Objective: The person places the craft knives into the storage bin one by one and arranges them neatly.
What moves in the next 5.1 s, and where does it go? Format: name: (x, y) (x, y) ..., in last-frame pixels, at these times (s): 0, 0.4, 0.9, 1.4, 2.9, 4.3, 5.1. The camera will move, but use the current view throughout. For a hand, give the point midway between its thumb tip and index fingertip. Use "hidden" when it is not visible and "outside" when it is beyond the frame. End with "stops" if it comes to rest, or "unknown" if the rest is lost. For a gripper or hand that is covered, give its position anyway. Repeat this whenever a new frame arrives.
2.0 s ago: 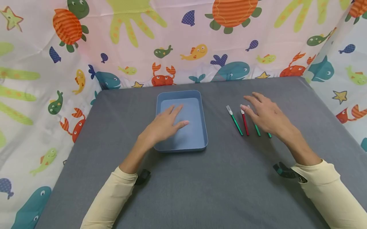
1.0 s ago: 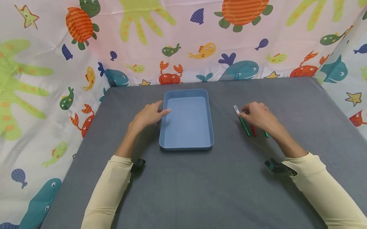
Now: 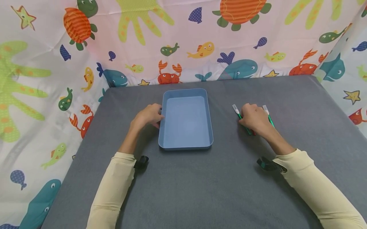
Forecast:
green craft knife with clear cap: (241, 120) (242, 117) (230, 113) (205, 115) (167, 133) stops
right hand: (244, 120) (243, 120) (231, 113) (206, 116) (168, 131) (181, 122) (221, 115)

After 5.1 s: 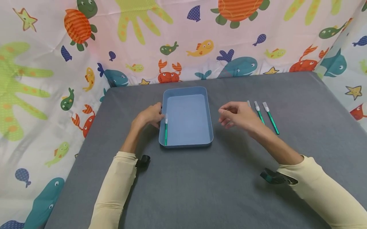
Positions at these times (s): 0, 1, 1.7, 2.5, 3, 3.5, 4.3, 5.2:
green craft knife with clear cap: (260, 116) (260, 116) (261, 117) (261, 114) (253, 112) (234, 112) (197, 120) (172, 129)
right hand: (220, 112) (259, 110) (259, 116) (261, 113) (252, 110) (234, 111) (198, 118) (173, 127)

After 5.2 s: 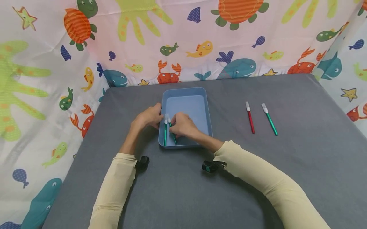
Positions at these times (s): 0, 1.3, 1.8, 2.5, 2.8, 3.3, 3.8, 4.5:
right hand: (173, 128) (172, 130) (179, 125) (202, 113) (217, 112) (256, 108) (270, 118) (268, 120)

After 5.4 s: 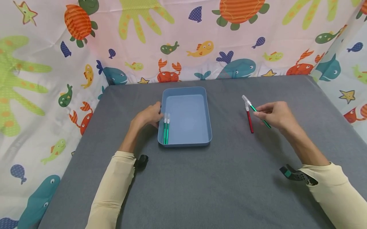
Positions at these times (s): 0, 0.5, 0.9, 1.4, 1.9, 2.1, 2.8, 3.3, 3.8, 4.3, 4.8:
green craft knife with clear cap: (256, 112) (246, 112) (235, 113) (206, 117) (187, 120) (183, 124) (172, 129) stops
right hand: (255, 113) (245, 113) (233, 115) (206, 119) (188, 123) (183, 126) (173, 132) (173, 133) (181, 125) (196, 117) (224, 108)

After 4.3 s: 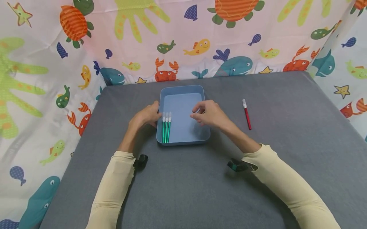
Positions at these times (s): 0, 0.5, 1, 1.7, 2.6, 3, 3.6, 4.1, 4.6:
red craft knife with clear cap: (247, 114) (247, 114) (247, 114) (247, 115) (244, 114) (234, 109) (202, 112) (184, 121) (176, 127)
right hand: (194, 115) (221, 106) (243, 106) (247, 111) (244, 112) (233, 108) (201, 110) (185, 120) (177, 126)

